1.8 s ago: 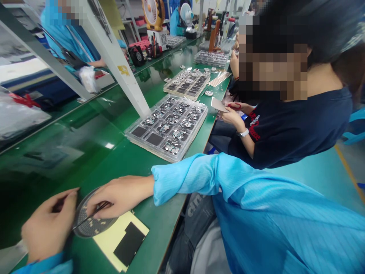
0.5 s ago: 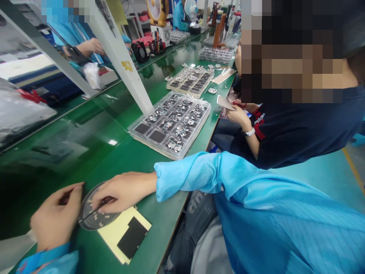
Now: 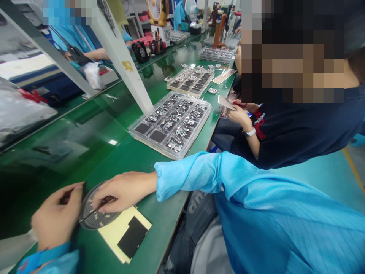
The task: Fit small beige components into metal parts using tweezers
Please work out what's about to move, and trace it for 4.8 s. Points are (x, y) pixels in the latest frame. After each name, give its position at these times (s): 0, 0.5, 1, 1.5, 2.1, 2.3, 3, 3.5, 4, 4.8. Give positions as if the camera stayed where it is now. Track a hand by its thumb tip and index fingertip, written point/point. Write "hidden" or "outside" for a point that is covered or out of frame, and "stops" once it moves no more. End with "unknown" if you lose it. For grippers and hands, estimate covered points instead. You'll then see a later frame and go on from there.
black tweezers: (96, 209) (97, 210) (96, 209) (97, 210) (97, 210) (97, 208) (108, 173) (110, 175) (114, 197) (111, 199)
left hand: (81, 187)/(82, 185) (81, 188)/(83, 186) (81, 188)/(85, 187) (81, 188)/(85, 187) (81, 190)/(86, 186) (82, 190)/(87, 187) (83, 187)/(88, 184) stops
right hand: (101, 210)/(98, 211) (101, 210)/(97, 212) (100, 210)/(97, 213) (101, 211)/(97, 214) (101, 210)/(99, 213) (98, 211)/(97, 212) (82, 182)/(103, 190) (84, 178)/(108, 189) (93, 218)/(126, 201) (87, 221)/(125, 199)

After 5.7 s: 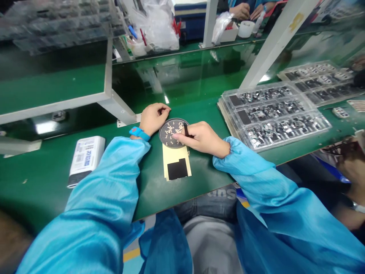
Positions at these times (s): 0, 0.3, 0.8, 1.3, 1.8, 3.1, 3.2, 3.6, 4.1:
black tweezers: (186, 135) (186, 137) (186, 135) (186, 134) (185, 137) (187, 138) (187, 139) (194, 127) (200, 115)
right hand: (173, 137)/(192, 142) (173, 138)/(191, 143) (173, 138)/(191, 142) (172, 138)/(191, 142) (171, 140)/(188, 145) (175, 139)/(190, 146) (174, 140)/(189, 147) (181, 127)/(190, 141) (189, 111)/(188, 122)

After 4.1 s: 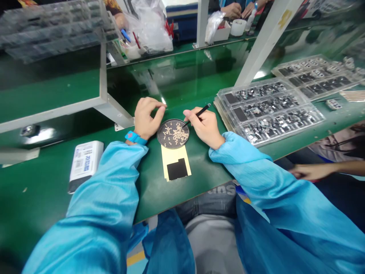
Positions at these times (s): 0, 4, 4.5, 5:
right hand: (184, 111)/(185, 122) (180, 111)/(180, 114) stops

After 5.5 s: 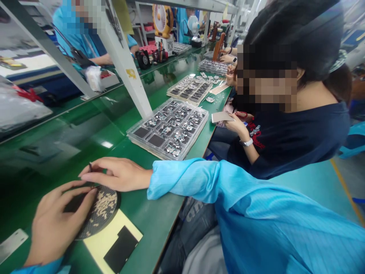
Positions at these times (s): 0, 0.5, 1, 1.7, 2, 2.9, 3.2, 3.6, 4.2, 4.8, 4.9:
right hand: (82, 180)/(82, 179) (82, 179)/(82, 179) (81, 184)/(81, 183) (76, 189)/(83, 183) (76, 190)/(82, 183) (78, 190)/(82, 183) (78, 190)/(82, 183) (76, 194)/(82, 184) (76, 193)/(81, 185) (76, 190)/(80, 185) (78, 189)/(81, 185)

